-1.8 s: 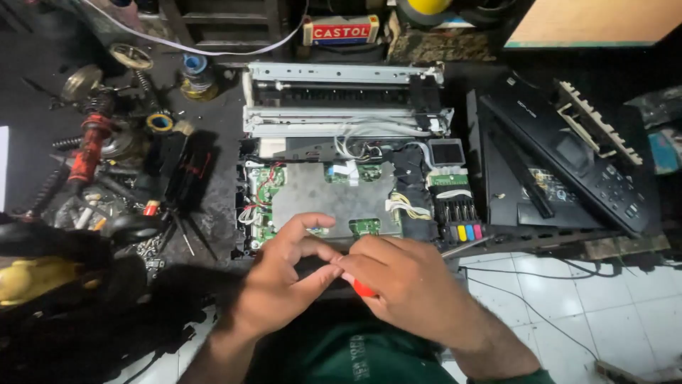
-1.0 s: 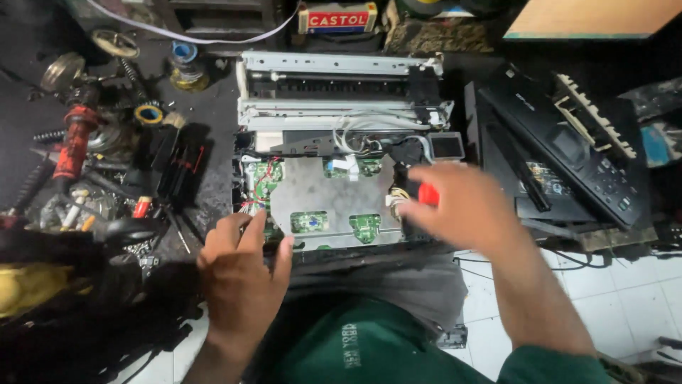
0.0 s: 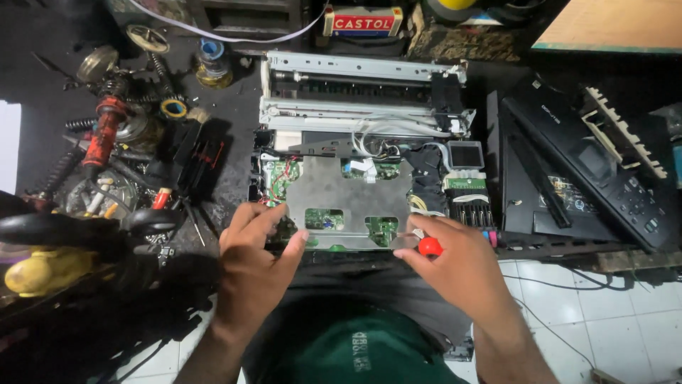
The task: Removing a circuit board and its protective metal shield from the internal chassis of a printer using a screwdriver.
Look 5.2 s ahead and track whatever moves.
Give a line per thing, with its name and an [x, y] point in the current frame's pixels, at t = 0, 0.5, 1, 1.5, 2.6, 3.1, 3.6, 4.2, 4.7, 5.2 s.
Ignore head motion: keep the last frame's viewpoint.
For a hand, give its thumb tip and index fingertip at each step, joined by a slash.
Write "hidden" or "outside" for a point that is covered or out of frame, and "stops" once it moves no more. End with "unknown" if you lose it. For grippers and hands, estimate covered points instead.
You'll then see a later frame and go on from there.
red-handled screwdriver: [429, 246] [434, 244] [447, 249] [445, 269] outside hidden hidden [532, 269] [573, 312] [554, 235]
grey metal shield plate: [350, 196] [350, 197] [356, 195] [350, 207] [638, 135] [552, 130] stops
left hand: [303, 236]/[286, 208] [305, 233]/[293, 201] [301, 240]/[290, 209] [283, 257]/[270, 220] [252, 269]/[229, 256] [249, 260]/[248, 236] [256, 236]/[265, 223] [251, 258]/[242, 232] [271, 269]/[249, 252] [227, 276]/[252, 262]
right hand: [400, 255]/[409, 223] [399, 253]/[405, 242] [412, 250]/[418, 219] [418, 271]/[413, 245] [676, 170]/[675, 160] unknown

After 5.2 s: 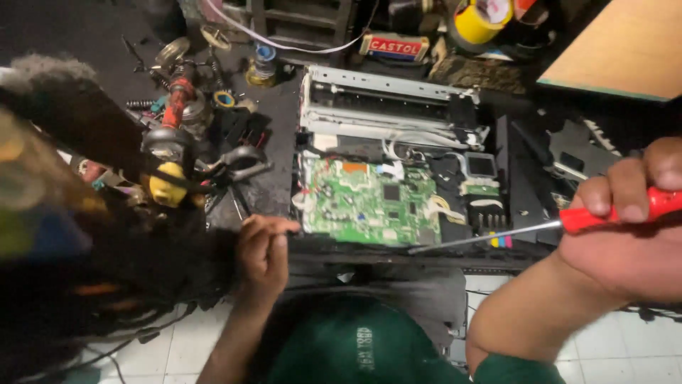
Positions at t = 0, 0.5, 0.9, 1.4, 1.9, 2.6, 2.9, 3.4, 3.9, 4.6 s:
red-handled screwdriver: [578, 220] [418, 154] [351, 88] [345, 88] [342, 103] [341, 114] [340, 121] [344, 130] [336, 157] [329, 142]
left hand: [278, 235]/[297, 229] [306, 204]/[313, 196] [328, 216]/[332, 208] [332, 210]/[331, 201] [331, 209]/[329, 203] [331, 209]/[330, 206] [334, 211]/[328, 208] [330, 210]/[335, 200] [329, 201]/[342, 196] [337, 205]/[321, 202]
right hand: outside/[681, 187] [514, 125]/[492, 127] [366, 70]/[349, 74] [358, 69]/[347, 80] [351, 87]/[341, 98] [350, 100]/[339, 109] [368, 123]/[350, 99] [367, 140]/[345, 109] [375, 129]/[332, 147] [352, 103]/[318, 134]

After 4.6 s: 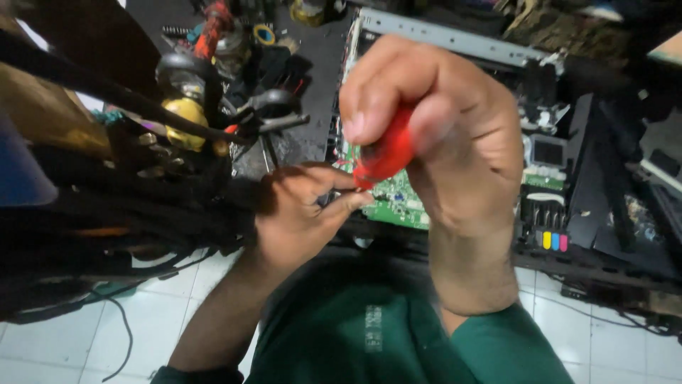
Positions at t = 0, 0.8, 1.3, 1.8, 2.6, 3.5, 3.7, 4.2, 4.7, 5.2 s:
red-handled screwdriver: [384, 158] [381, 152] [365, 190] [396, 157] [422, 160] [447, 170] [468, 172] [611, 184] [624, 233] [642, 232]
left hand: [371, 196]/[352, 189] [378, 190]/[317, 171] [393, 209]/[362, 198] [369, 199]/[371, 182] [369, 194]/[369, 182] [313, 165]/[283, 171] [318, 166]/[298, 176] [306, 160]/[294, 169] [332, 197]/[335, 207] [327, 199]/[323, 215]
right hand: [436, 115]/[366, 135] [514, 194]/[375, 43] [375, 226]/[378, 178] [472, 91]/[369, 167] [466, 184]/[451, 74] [551, 147]/[414, 140] [546, 182]/[426, 162] outside/[630, 168] outside outside

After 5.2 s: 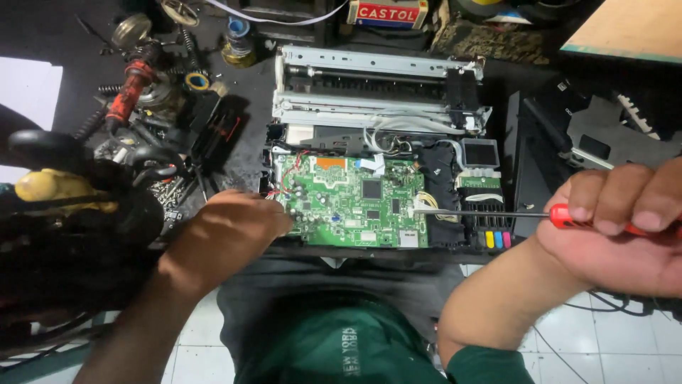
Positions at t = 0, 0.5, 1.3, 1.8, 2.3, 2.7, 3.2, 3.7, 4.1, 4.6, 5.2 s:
red-handled screwdriver: [563, 217] [550, 210] [634, 258] [587, 163] [356, 51] [333, 55] [324, 62] [313, 81] [294, 66] [324, 64] [303, 59]
left hand: [278, 225]/[277, 242] [274, 231]/[287, 229] [429, 155]/[430, 161] [415, 150]/[428, 152] [336, 140]/[316, 158] [329, 134]/[304, 149] [328, 138]/[307, 153] [331, 142]/[313, 151] [325, 119]/[328, 127] [350, 117]/[318, 118] [342, 130]/[336, 102]
right hand: outside/[649, 228] outside/[643, 218] outside [621, 164]/outside outside outside outside [354, 9]/[329, 33] [277, 2]/[286, 18] outside outside

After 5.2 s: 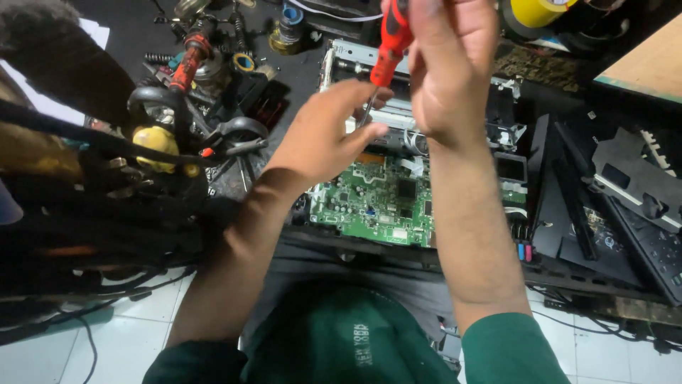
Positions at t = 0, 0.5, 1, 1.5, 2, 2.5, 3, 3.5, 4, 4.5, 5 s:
red-handled screwdriver: [388, 59] [401, 76] [538, 130] [640, 202] [652, 204] [661, 204] [660, 203] outside outside [670, 244] [661, 253]
left hand: [388, 129]/[385, 102] [366, 151]/[352, 134] [343, 151]/[340, 155] [332, 149]/[340, 162] [342, 157]/[343, 172] [340, 149]/[333, 154] [333, 158]/[341, 170] [347, 157]/[342, 160] [336, 151]/[346, 152] [344, 148]/[351, 150] [339, 153]/[345, 158]
right hand: outside [454, 30]/[416, 23] [653, 75]/[568, 62] outside outside outside outside outside outside/[664, 241] outside/[661, 240] outside/[673, 239]

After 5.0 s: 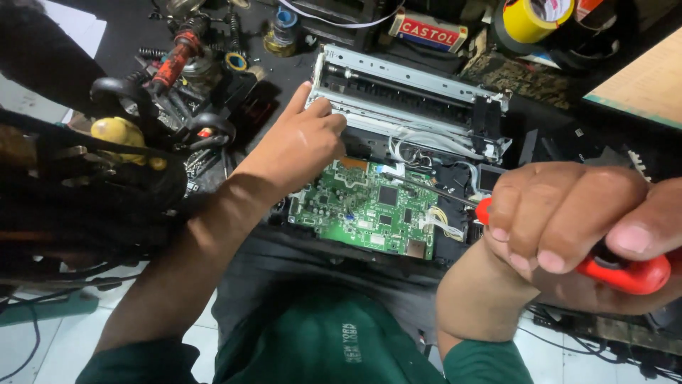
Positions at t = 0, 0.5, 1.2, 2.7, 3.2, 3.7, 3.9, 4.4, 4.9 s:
red-handled screwdriver: [599, 267] [609, 272] [565, 235] [317, 82] [332, 55] [339, 48] [326, 72] [341, 65] [347, 65]
left hand: [323, 155]/[329, 160] [333, 157]/[336, 154] [334, 132]/[330, 139] [319, 142]/[320, 156] [323, 142]/[315, 155] [323, 141]/[336, 132] [339, 143]/[320, 147] [341, 143]/[319, 143] [311, 160]/[314, 148]
right hand: [666, 272]/[609, 253] outside/[624, 260] outside/[593, 208] [360, 15]/[341, 22] [373, 14]/outside outside [339, 23]/outside [384, 0]/outside outside/[350, 39]

